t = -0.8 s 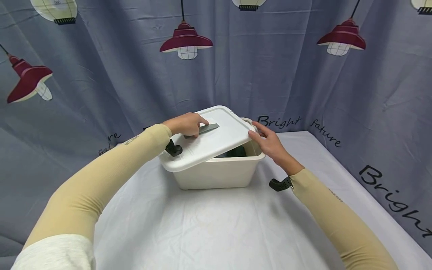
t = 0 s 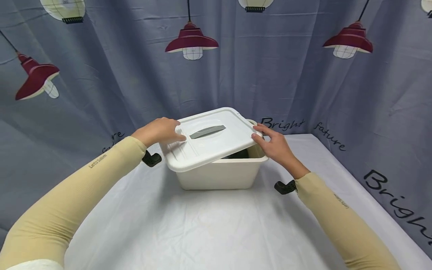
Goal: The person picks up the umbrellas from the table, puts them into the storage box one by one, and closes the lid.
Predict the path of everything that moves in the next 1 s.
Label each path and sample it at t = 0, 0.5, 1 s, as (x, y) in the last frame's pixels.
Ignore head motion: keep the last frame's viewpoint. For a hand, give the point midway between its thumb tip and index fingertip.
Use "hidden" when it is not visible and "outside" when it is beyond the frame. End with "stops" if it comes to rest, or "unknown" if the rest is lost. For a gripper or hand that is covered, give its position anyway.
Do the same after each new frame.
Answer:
left hand: (188, 132) (177, 137) (181, 131)
right hand: (259, 131) (259, 132) (263, 144)

